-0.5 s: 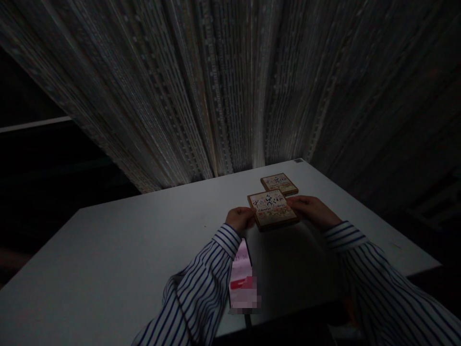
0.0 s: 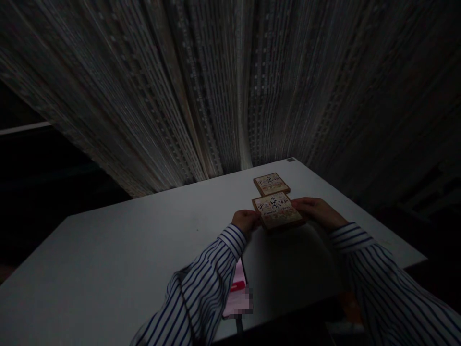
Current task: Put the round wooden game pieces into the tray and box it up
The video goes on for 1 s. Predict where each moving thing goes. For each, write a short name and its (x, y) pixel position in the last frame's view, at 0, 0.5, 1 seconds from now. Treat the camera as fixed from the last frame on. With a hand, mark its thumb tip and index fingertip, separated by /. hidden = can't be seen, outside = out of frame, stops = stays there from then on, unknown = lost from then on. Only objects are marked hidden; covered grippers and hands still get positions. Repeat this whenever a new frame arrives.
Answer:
square cardboard game box: (277, 211) (287, 213) (289, 212)
left hand: (263, 212)/(259, 217) (273, 216)/(272, 221) (276, 215)/(275, 218)

